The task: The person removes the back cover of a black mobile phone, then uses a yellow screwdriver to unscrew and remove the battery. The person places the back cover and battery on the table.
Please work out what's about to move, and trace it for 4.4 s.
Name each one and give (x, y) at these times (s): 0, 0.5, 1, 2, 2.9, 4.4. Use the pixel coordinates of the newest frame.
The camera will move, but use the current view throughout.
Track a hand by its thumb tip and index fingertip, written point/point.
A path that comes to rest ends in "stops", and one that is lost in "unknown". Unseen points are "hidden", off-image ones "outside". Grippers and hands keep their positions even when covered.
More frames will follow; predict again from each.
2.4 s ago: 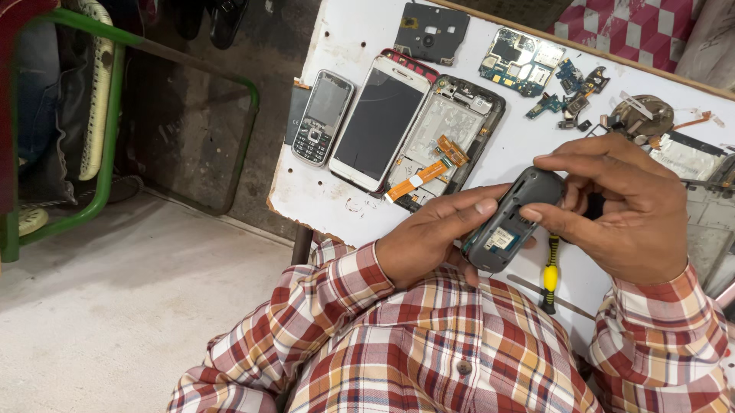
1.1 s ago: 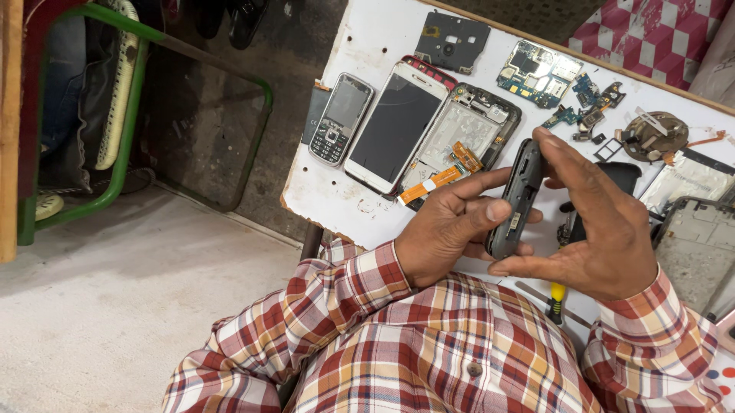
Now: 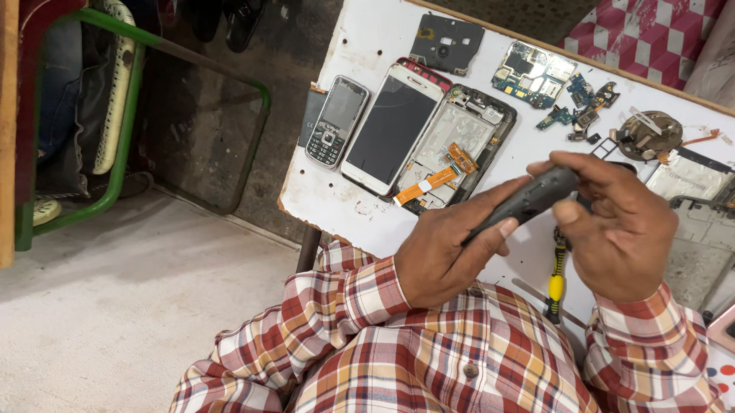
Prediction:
black keypad mobile phone: (523, 204) (536, 226) (509, 225) (535, 233) (524, 241) (508, 199)
left hand: (509, 227)/(524, 175) (510, 245)/(522, 214) (489, 198)/(519, 218) (509, 259)/(519, 217) (514, 281)/(516, 245) (449, 191)/(456, 152)
right hand: (554, 204)/(561, 158) (570, 229)/(565, 208) (523, 237)/(535, 182) (545, 241)/(552, 220) (522, 269)/(528, 232) (521, 218)/(532, 175)

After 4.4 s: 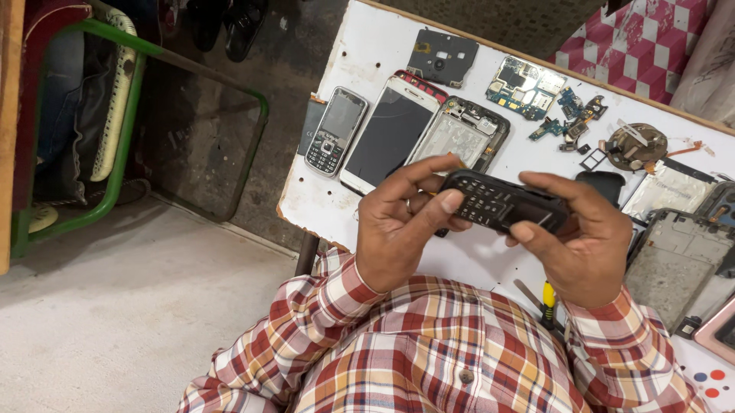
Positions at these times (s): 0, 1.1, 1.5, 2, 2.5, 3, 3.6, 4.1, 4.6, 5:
black keypad mobile phone: (505, 204) (508, 218) (495, 211) (494, 212) (494, 212) (495, 212) (477, 186) (497, 203) (487, 226) (496, 243)
left hand: (449, 197)/(456, 159) (472, 224)/(492, 219) (484, 236)/(491, 182) (483, 230)/(501, 197) (484, 231)/(501, 197) (488, 232)/(508, 197) (486, 199)/(484, 158) (465, 195)/(453, 139) (459, 231)/(450, 205) (476, 257)/(489, 228)
right hand: (518, 223)/(528, 182) (544, 204)/(535, 169) (498, 255)/(515, 159) (483, 286)/(515, 155) (483, 285)/(514, 160) (482, 288)/(504, 170) (482, 227)/(500, 194) (517, 232)/(528, 194) (527, 242)/(527, 220) (513, 257)/(518, 231)

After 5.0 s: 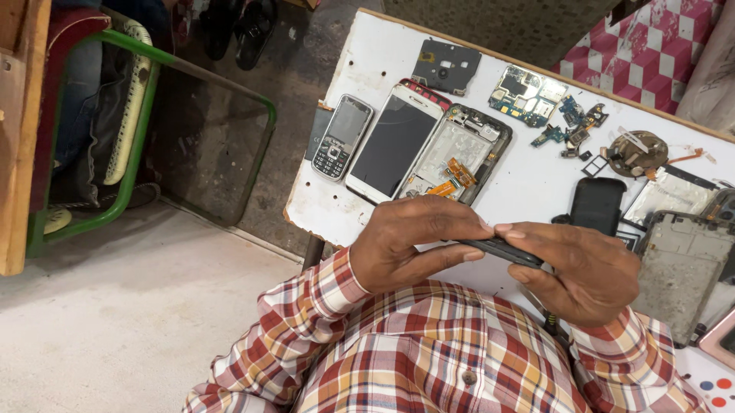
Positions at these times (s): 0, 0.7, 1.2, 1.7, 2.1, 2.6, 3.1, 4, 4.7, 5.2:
left hand: (474, 260)/(487, 231) (460, 236)/(481, 222) (475, 246)/(492, 217) (476, 255)/(492, 234) (499, 288)/(489, 194) (484, 290)/(496, 190) (484, 278)/(488, 187) (488, 272)/(499, 187) (476, 247)/(498, 199) (485, 255)/(505, 197)
right hand: (511, 260)/(516, 234) (509, 267)/(522, 228) (508, 254)/(521, 227) (504, 259)/(523, 238) (500, 248)/(525, 226) (493, 264)/(505, 217) (506, 248)/(508, 206) (513, 241)/(511, 227) (496, 224)/(508, 201) (505, 224)/(516, 209)

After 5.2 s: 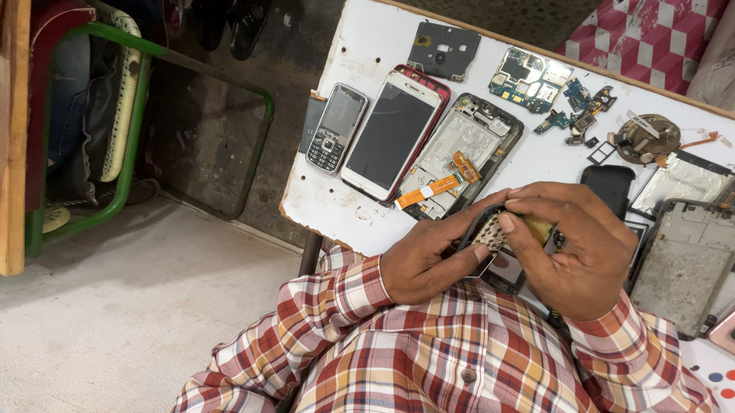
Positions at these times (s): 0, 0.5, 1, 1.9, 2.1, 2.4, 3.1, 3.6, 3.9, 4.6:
black keypad mobile phone: (496, 243) (491, 243) (482, 233) (466, 216) (456, 215) (462, 210) (477, 220) (469, 220) (482, 226) (488, 190)
left hand: (485, 249)/(506, 188) (478, 245)/(501, 191) (464, 229)/(487, 183) (461, 217)/(481, 196) (447, 207)/(474, 191) (475, 251)/(490, 196) (509, 311)/(478, 164) (503, 291)/(485, 162) (486, 266)/(509, 205) (461, 233)/(458, 141)
right hand: (506, 216)/(518, 201) (506, 217)/(507, 205) (492, 214)/(509, 182) (486, 229)/(506, 172) (480, 240)/(494, 172) (467, 243)/(484, 184) (476, 235)/(502, 176) (485, 224)/(487, 181) (498, 221)/(505, 190) (536, 204)/(520, 176)

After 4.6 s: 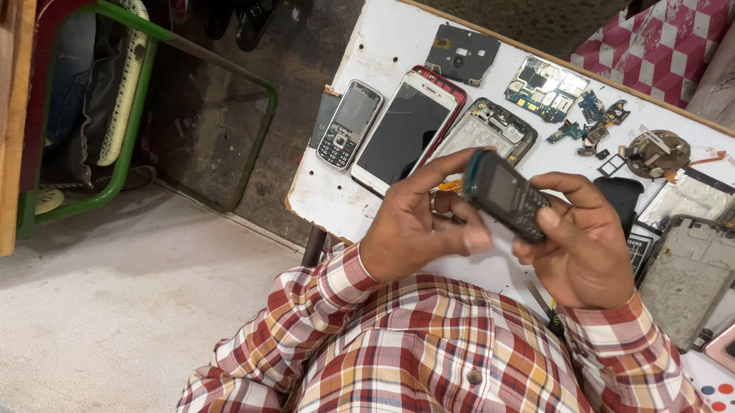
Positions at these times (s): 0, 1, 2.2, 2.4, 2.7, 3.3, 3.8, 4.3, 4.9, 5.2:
black keypad mobile phone: (508, 196) (488, 192) (490, 191) (488, 191) (487, 194) (491, 199) (498, 221) (498, 223) (504, 239) (505, 246)
left hand: (483, 237)/(484, 145) (455, 158)/(467, 139) (477, 201)/(468, 129) (474, 203)/(468, 124) (475, 211)/(469, 132) (475, 196)/(465, 149) (467, 238)/(475, 213) (450, 223)/(456, 205) (484, 261)/(504, 235) (483, 258)/(500, 236)
right hand: (552, 213)/(537, 184) (516, 219)/(492, 189) (526, 230)/(512, 187) (525, 230)/(508, 190) (513, 233)/(506, 197) (498, 230)/(511, 198) (514, 239)/(523, 215) (515, 246)/(525, 218) (506, 259)/(524, 229) (517, 255)/(528, 234)

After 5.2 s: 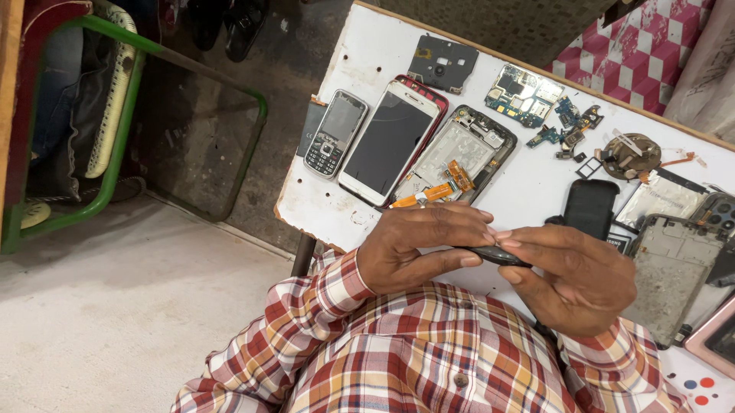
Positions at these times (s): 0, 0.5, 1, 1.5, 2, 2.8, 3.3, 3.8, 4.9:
black keypad mobile phone: (491, 252) (493, 244) (478, 234) (482, 217) (485, 233) (488, 231) (495, 247) (480, 225) (461, 228)
left hand: (470, 264)/(486, 243) (465, 258)/(484, 224) (454, 229)/(466, 214) (425, 201)/(445, 171) (457, 239)/(462, 222) (450, 241)/(461, 220) (454, 258)/(472, 239) (456, 255)/(473, 241) (459, 241)/(460, 210)
right hand: (504, 260)/(513, 240) (512, 260)/(524, 238) (494, 272)/(513, 232) (501, 244)/(515, 219) (501, 245)/(514, 228) (532, 243)/(534, 222) (513, 268)/(529, 238) (518, 256)/(536, 208) (509, 239)/(500, 206)

